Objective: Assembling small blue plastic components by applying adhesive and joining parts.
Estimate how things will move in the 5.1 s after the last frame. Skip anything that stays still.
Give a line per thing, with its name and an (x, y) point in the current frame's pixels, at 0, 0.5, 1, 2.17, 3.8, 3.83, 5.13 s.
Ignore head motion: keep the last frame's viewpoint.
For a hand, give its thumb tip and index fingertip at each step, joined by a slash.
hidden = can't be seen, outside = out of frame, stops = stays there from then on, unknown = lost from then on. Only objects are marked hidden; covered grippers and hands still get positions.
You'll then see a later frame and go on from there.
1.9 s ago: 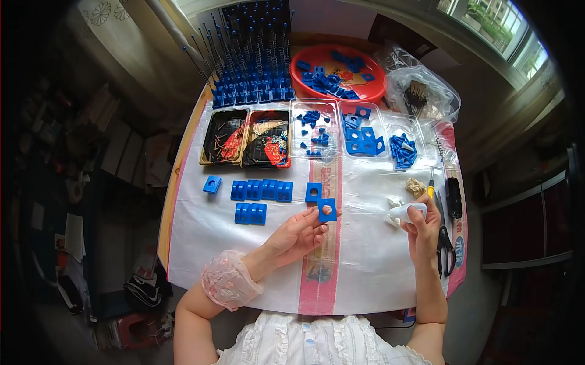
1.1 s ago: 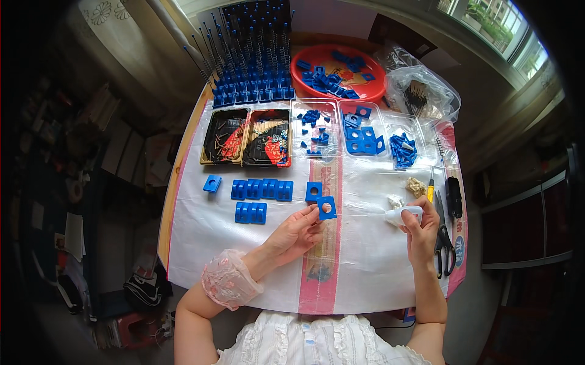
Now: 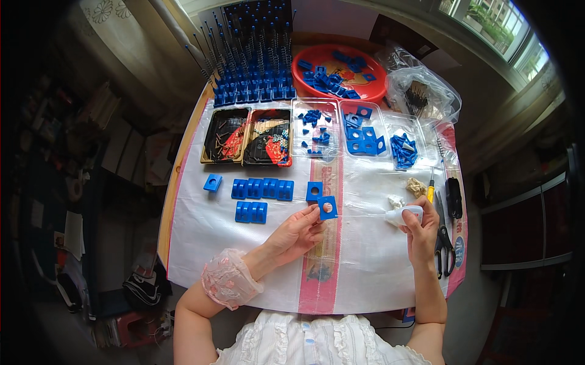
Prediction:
small white glue bottle: (406, 215) (406, 216) (401, 218) hidden (411, 183) (409, 182) (384, 184)

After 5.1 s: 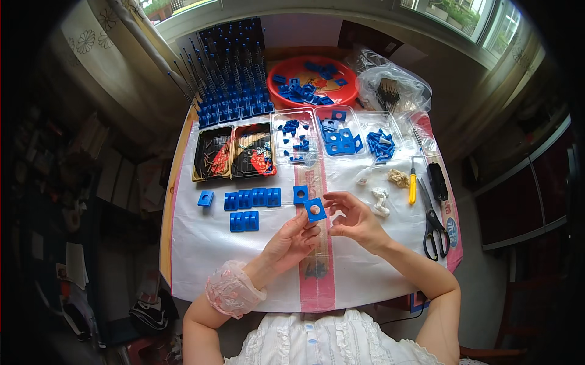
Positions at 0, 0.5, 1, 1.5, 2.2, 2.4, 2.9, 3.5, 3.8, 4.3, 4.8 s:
blue square plate with hole: (315, 210) (314, 211) (315, 211) (316, 211) (317, 211) (319, 209) (344, 212) (317, 234) (324, 231) (349, 215) (348, 209)
blue ridged plastic block: (251, 221) (251, 221) (251, 221) (251, 221) (251, 221) (251, 221) (251, 221) (251, 221) (251, 221) (252, 220) (277, 215)
left hand: (304, 210)/(318, 211) (303, 212)/(317, 211) (305, 211)/(315, 211) (303, 211)/(318, 212) (304, 211)/(318, 212) (304, 211)/(319, 212) (315, 220)/(335, 218) (312, 226)/(330, 224) (313, 227)/(335, 231) (254, 217)/(238, 216) (279, 221)/(267, 215)
right hand: (329, 232)/(324, 200) (312, 230)/(306, 199) (315, 227)/(306, 197) (318, 225)/(309, 195) (319, 227)/(309, 197) (320, 224)/(312, 195) (357, 212)/(350, 196) (330, 229)/(321, 210) (335, 240)/(331, 216) (355, 223)/(357, 204) (354, 217)/(354, 199)

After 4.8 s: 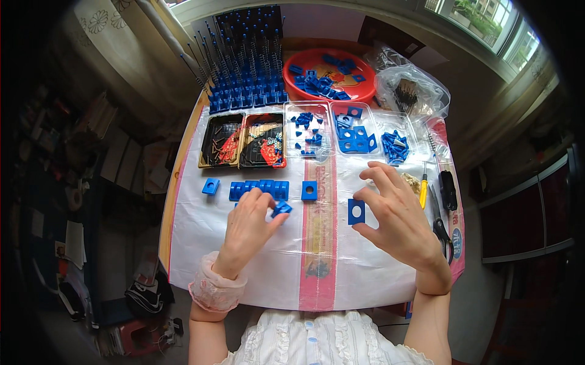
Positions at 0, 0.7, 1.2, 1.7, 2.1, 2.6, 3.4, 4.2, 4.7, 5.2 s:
blue square plate with hole: (356, 211) (339, 218) (343, 214) (336, 220) (333, 222) stops
blue ridged plastic block: (282, 210) (328, 221) (329, 221) (330, 224) stops
left hand: (284, 217)/(272, 209) (319, 218)/(333, 219) (321, 218)/(332, 217) (322, 221)/(335, 216) stops
right hand: (362, 220)/(365, 201) (347, 225)/(344, 207) (350, 224)/(350, 205) (347, 228)/(343, 213) (344, 227)/(341, 215) stops

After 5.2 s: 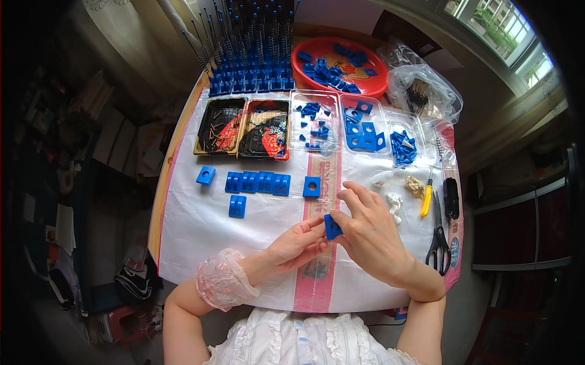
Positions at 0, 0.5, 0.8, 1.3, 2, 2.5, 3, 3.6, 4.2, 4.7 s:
left hand: (326, 224)/(337, 216) (326, 225)/(336, 216) (325, 224)/(335, 214) (322, 224)/(335, 215) (324, 226)/(335, 216) (324, 226)/(335, 216) (325, 226)/(336, 217) (323, 224)/(334, 215) (327, 229)/(336, 218) (329, 238)/(341, 230)
right hand: (349, 230)/(344, 217) (349, 230)/(344, 218) (349, 230)/(343, 217) (348, 228)/(344, 219) (348, 229)/(345, 220) (345, 232)/(344, 220) (345, 232)/(342, 222) (346, 229)/(342, 219) (340, 225)/(342, 210) (337, 220)/(334, 216)

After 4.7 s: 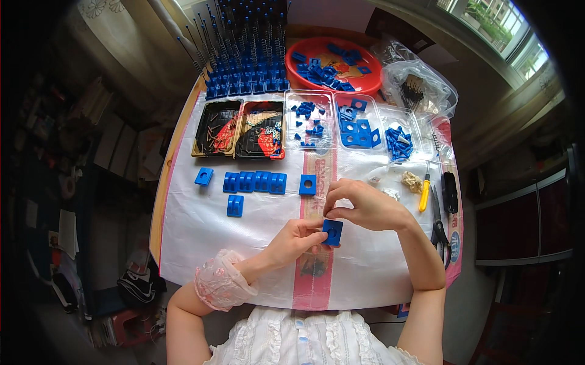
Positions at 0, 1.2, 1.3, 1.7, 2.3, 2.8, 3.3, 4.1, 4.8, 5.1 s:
left hand: (326, 235)/(338, 227) (323, 229)/(335, 224) (323, 228)/(336, 224) (325, 229)/(337, 221) (322, 226)/(333, 215) (321, 225)/(332, 214) (324, 229)/(334, 215) stops
right hand: (333, 217)/(331, 213) (361, 168)/(362, 167) (371, 162)/(369, 155) (359, 201)/(354, 196) (345, 213)/(344, 203) (347, 211)/(343, 204) (340, 219)/(338, 213) stops

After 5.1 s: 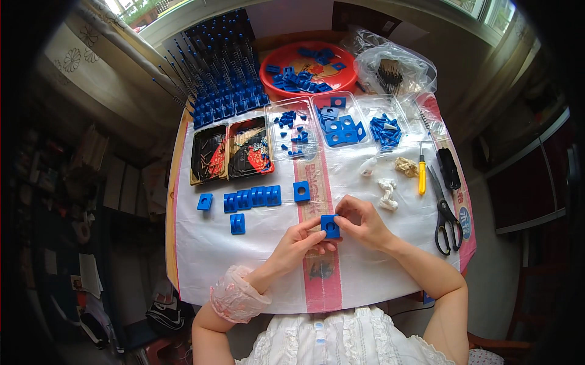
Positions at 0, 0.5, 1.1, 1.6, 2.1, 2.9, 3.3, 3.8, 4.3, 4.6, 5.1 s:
blue square plate with hole: (330, 226) (330, 227) (327, 223) (321, 215) (322, 217) (329, 223) stops
blue ridged plastic block: (330, 228) (330, 229) (327, 225) (321, 216) (322, 217) (329, 224) stops
left hand: (325, 231)/(335, 219) (324, 231)/(334, 219) (323, 227)/(332, 216) (309, 213)/(323, 209) (301, 209)/(325, 211) (310, 216)/(330, 213) (310, 217)/(331, 214) (312, 218)/(332, 216) (329, 235)/(334, 219) (325, 231)/(334, 219) (318, 222)/(333, 218)
right hand: (336, 219)/(338, 216) (337, 220)/(338, 217) (342, 207)/(336, 209) stops

